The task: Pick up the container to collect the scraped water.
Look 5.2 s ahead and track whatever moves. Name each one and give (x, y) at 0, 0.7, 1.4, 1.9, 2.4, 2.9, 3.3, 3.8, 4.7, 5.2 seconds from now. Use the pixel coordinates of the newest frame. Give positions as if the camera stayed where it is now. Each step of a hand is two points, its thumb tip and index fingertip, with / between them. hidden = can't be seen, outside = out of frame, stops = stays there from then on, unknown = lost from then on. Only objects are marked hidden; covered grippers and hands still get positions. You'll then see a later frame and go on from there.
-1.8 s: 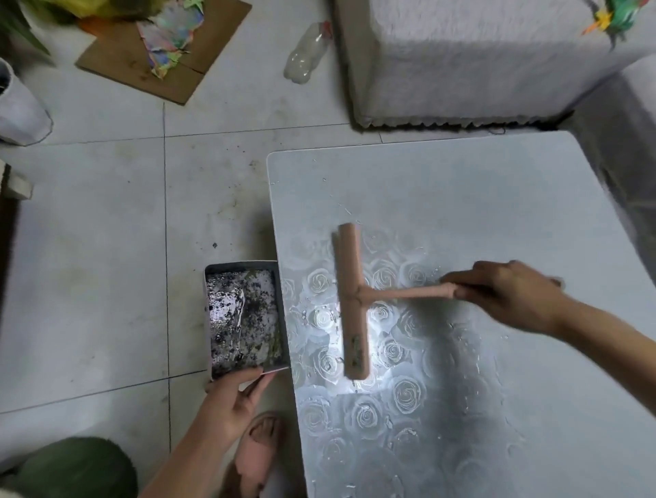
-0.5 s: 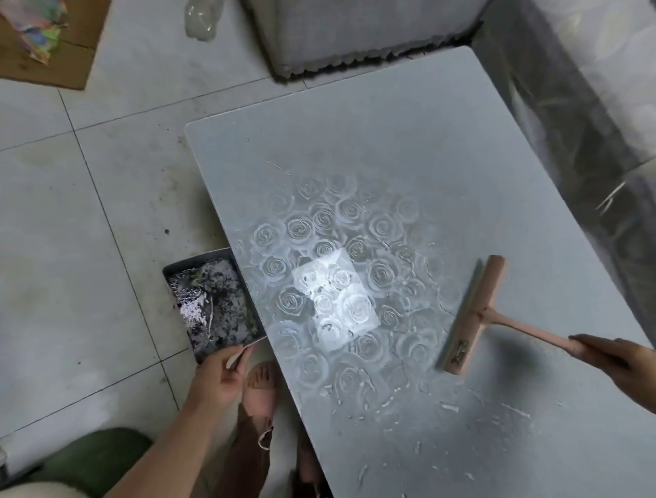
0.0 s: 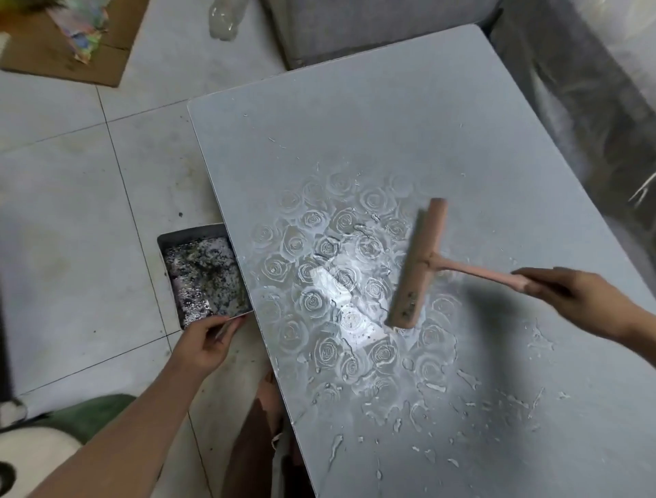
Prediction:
pink squeegee: (441, 263) (376, 251) (272, 243) (231, 247) (406, 303) (316, 277) (262, 272) (430, 242) (367, 194) (257, 203)
dirty lilac rectangular container: (203, 277) (205, 274) (205, 270) (201, 271) (210, 285) (214, 302) (211, 300) (202, 265) (197, 251) (200, 249)
left hand: (230, 324)/(235, 314) (231, 315)/(232, 303) (231, 311)/(222, 298) (232, 313)/(224, 301) (235, 330)/(226, 321) (239, 347)/(233, 334) (239, 343)/(235, 333) (225, 307)/(224, 296) (220, 290)/(218, 278) (221, 291)/(216, 277)
right hand: (523, 289)/(508, 279) (438, 252)/(429, 246) (337, 222)/(325, 216) (293, 226)/(285, 221) (484, 321)/(481, 311) (392, 282)/(382, 272) (333, 275)/(326, 263) (502, 263)/(493, 255) (437, 186)/(426, 182) (327, 198)/(313, 189)

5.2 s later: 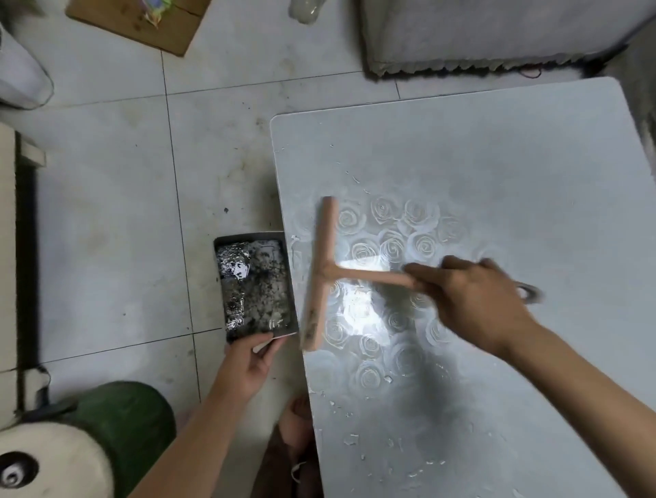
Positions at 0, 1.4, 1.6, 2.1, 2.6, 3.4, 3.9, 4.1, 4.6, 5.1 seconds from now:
pink squeegee: (339, 272) (442, 447) (507, 477) (386, 417) (336, 372) (300, 347) (431, 269) (323, 256) (397, 242) (501, 234)
dirty lilac rectangular container: (255, 286) (264, 376) (265, 377) (266, 380) (265, 375) (256, 358) (254, 299) (255, 289) (240, 302) (245, 359)
left hand: (272, 339)/(268, 319) (284, 429)/(286, 417) (282, 431)/(281, 424) (288, 435)/(283, 430) (285, 434)/(282, 422) (279, 414)/(276, 400) (267, 350)/(261, 337) (267, 339)/(258, 328) (252, 355)/(246, 340) (246, 453)/(257, 417)
right hand: (423, 289)/(408, 271) outside/(523, 481) outside (503, 471)/(479, 439) (440, 421)/(414, 390) (381, 375)/(356, 340) (508, 280)/(484, 263) (397, 250)/(374, 237) (471, 288)/(459, 270) (526, 294)/(519, 280)

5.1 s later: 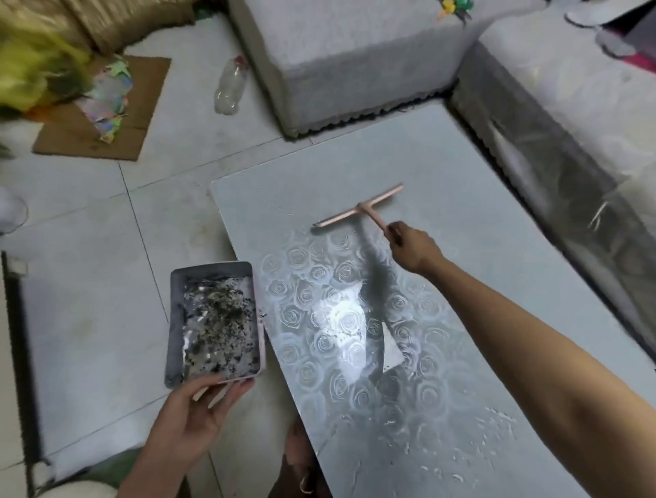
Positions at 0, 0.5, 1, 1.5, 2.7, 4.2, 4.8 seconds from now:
pink squeegee: (368, 211) (418, 327) (459, 329) (479, 350) outside outside outside
dirty lilac rectangular container: (215, 323) (278, 334) (298, 340) (307, 340) (420, 485) outside outside
left hand: (227, 381)/(233, 364) (279, 399)/(284, 384) (292, 411)/(299, 392) (292, 410)/(301, 382) outside outside outside
right hand: (394, 242)/(392, 236) (450, 355)/(440, 341) (470, 374)/(457, 334) (482, 390)/(482, 356) outside outside outside

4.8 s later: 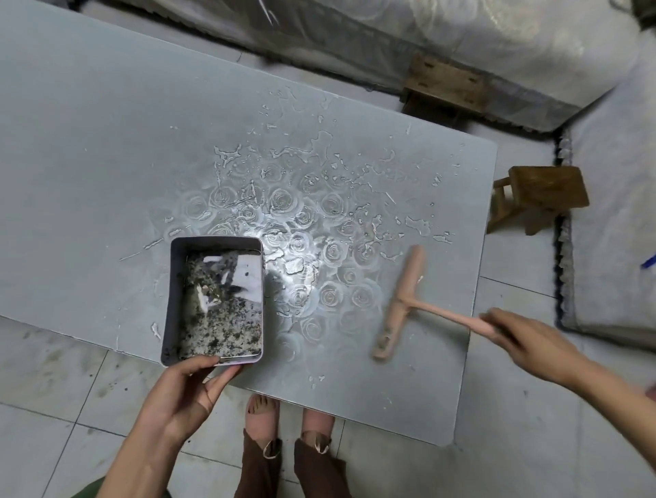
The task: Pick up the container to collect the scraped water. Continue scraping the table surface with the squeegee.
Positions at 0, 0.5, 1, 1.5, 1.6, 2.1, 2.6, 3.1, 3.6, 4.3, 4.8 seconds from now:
pink squeegee: (414, 303) (389, 303) (312, 287) (294, 287) (263, 281) (167, 256) (45, 305) outside outside outside outside
dirty lilac rectangular container: (214, 301) (235, 287) (210, 297) (159, 313) (152, 315) (101, 326) (36, 387) outside outside outside outside
left hand: (221, 365)/(234, 346) (248, 349)/(257, 332) (217, 359)/(231, 339) (145, 371)/(150, 354) (132, 373)/(140, 355) (45, 404)/(59, 380) outside outside outside outside outside
right hand: (495, 342)/(491, 338) (456, 333)/(448, 326) (372, 307)/(361, 297) (355, 308)/(348, 301) (321, 298)/(316, 292) (220, 254)/(222, 252) (91, 290)/(92, 278) outside outside outside outside

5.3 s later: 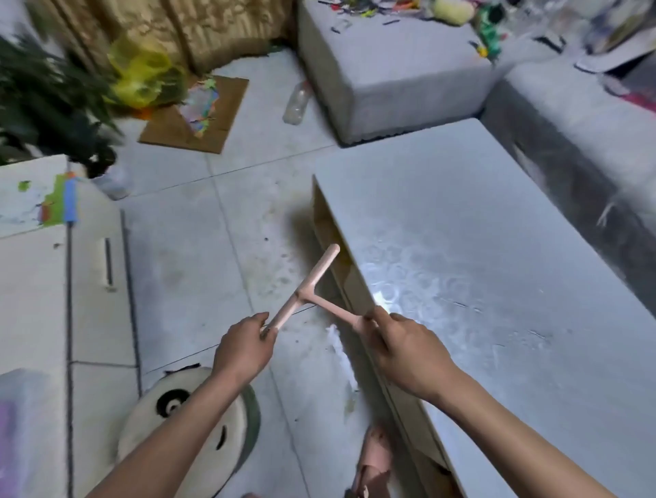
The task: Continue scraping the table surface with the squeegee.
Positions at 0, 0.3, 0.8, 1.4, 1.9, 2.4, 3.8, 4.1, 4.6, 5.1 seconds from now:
pink squeegee: (311, 297) (402, 257) (414, 215) (433, 240) (398, 208) (373, 166) (374, 161) (348, 136) (374, 148) (393, 177)
left hand: (272, 323)/(267, 312) (365, 278)/(364, 275) (371, 231)/(373, 229) (358, 225)/(364, 220) (337, 214)/(341, 209) (332, 185)/(334, 178) (357, 178)/(363, 176) (331, 150)/(333, 149) (356, 166)/(360, 165) (374, 193)/(379, 192)
right hand: (365, 326)/(368, 320) (450, 286)/(451, 277) (441, 240)/(435, 230) (457, 266)/(444, 240) (421, 231)/(406, 207) (386, 181)/(377, 166) (393, 158)/(384, 153) (365, 138)/(362, 139) (391, 147)/(384, 141) (413, 174)/(404, 166)

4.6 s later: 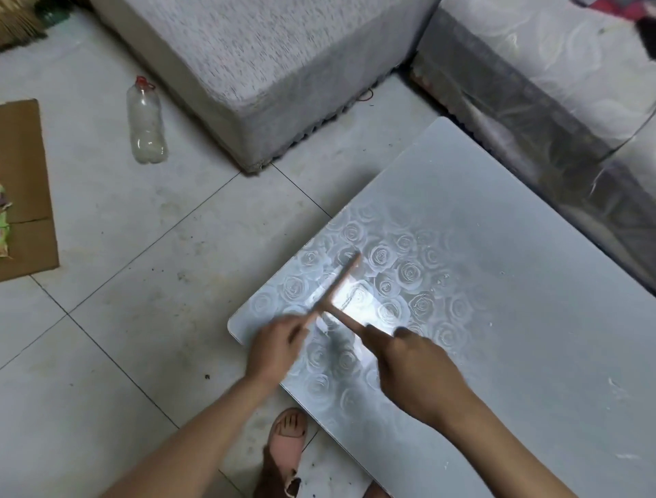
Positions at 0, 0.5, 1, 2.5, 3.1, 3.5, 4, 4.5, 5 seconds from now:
pink squeegee: (331, 308) (385, 351) (313, 331) (314, 369) (262, 367) (365, 392) (408, 396) (441, 428) (492, 465)
left hand: (307, 329)/(311, 319) (355, 368)/(361, 356) (241, 338)/(242, 321) (246, 361)/(249, 332) (219, 370)/(223, 333) (252, 382)/(256, 341) (257, 378)/(263, 354) (290, 377)/(300, 353) (320, 388)/(329, 360)
right hand: (378, 347)/(356, 327) (441, 393)/(410, 358) (363, 377)/(341, 344) (359, 372)/(300, 348) (327, 363)/(269, 347) (408, 396)/(353, 365) (457, 412)/(403, 373) (487, 452)/(434, 399) (545, 497)/(488, 435)

